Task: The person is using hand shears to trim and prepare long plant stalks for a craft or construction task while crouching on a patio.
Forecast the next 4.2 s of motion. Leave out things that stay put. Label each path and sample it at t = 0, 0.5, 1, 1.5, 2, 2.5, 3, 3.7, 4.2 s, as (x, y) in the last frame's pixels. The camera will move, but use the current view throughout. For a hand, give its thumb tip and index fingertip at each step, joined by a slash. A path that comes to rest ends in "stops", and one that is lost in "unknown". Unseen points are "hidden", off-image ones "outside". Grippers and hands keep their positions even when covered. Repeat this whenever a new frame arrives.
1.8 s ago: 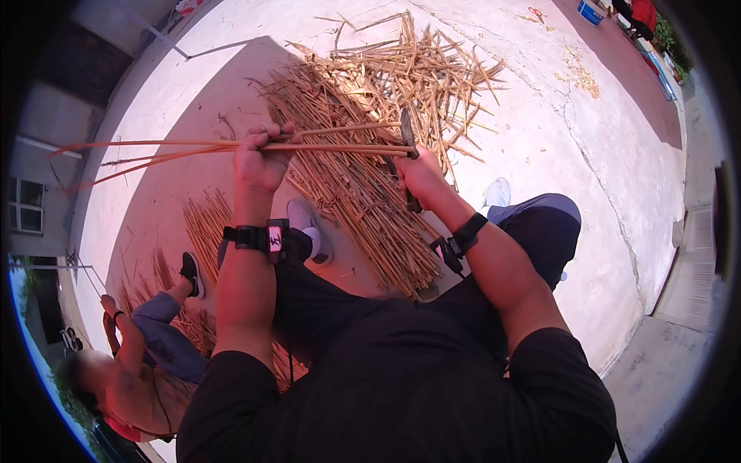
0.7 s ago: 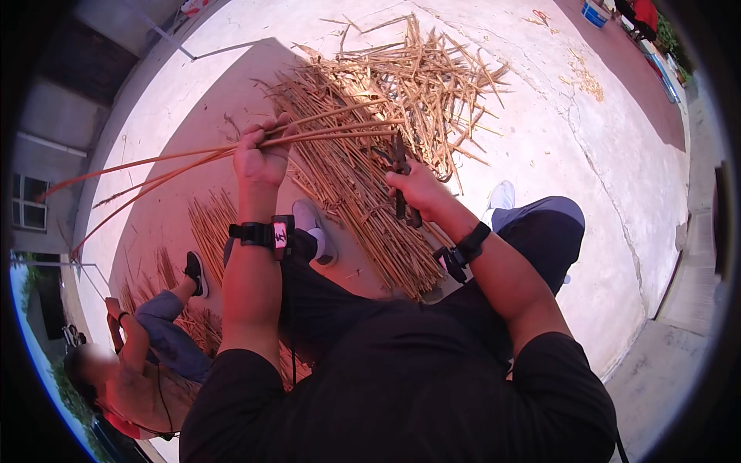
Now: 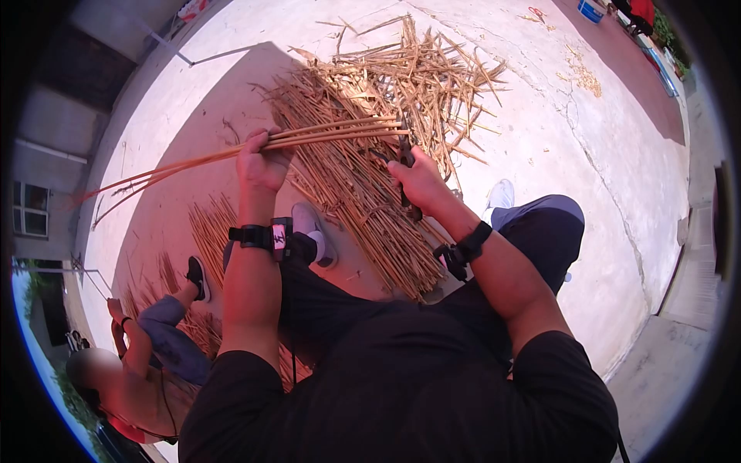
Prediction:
right hand: (390, 162)/(396, 159) (386, 161)/(397, 162) (393, 159)/(402, 154) (392, 165)/(405, 145) (394, 163)/(408, 144) (394, 160)/(408, 164) (393, 160)/(401, 162) stops

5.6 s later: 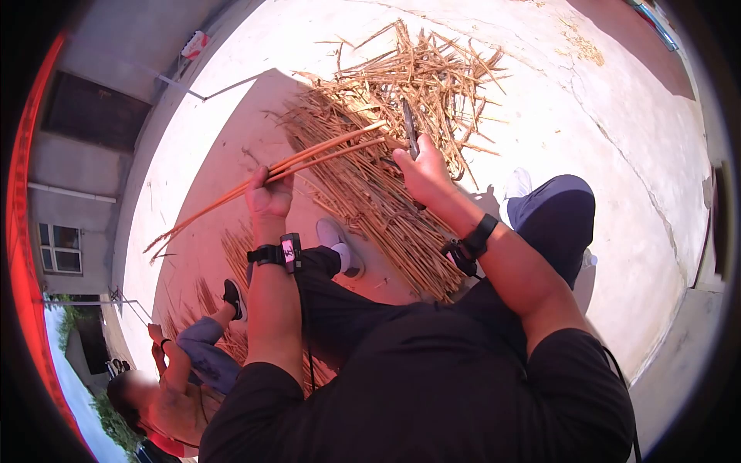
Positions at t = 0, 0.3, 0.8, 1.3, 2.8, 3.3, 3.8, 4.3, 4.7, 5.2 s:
bunch of long dry stalks: (261, 179) (264, 179) (264, 177) (259, 179) (410, 148) (407, 143) (384, 154) (324, 147) (307, 162) (314, 167)
dark hand shears: (413, 146) (402, 163) (408, 161) (411, 162) (437, 152) (427, 152) (397, 164) (405, 173) (395, 174) (396, 170)
left hand: (261, 164)/(265, 162) (265, 164)/(267, 162) (267, 164)/(266, 161) (277, 163)/(273, 161) (290, 188)/(294, 186) (297, 179)/(298, 173) (363, 168)/(365, 159) (317, 159)/(324, 139) (297, 171)/(312, 153) (303, 174)/(323, 158)
right hand: (399, 150)/(411, 149) (392, 166)/(407, 160) (392, 165)/(403, 163) (392, 164)/(399, 163) (425, 118)/(426, 127) (415, 119)/(414, 125) (379, 143)/(380, 153) (390, 179)/(393, 167) (387, 190)/(387, 175) (384, 181)/(389, 171)

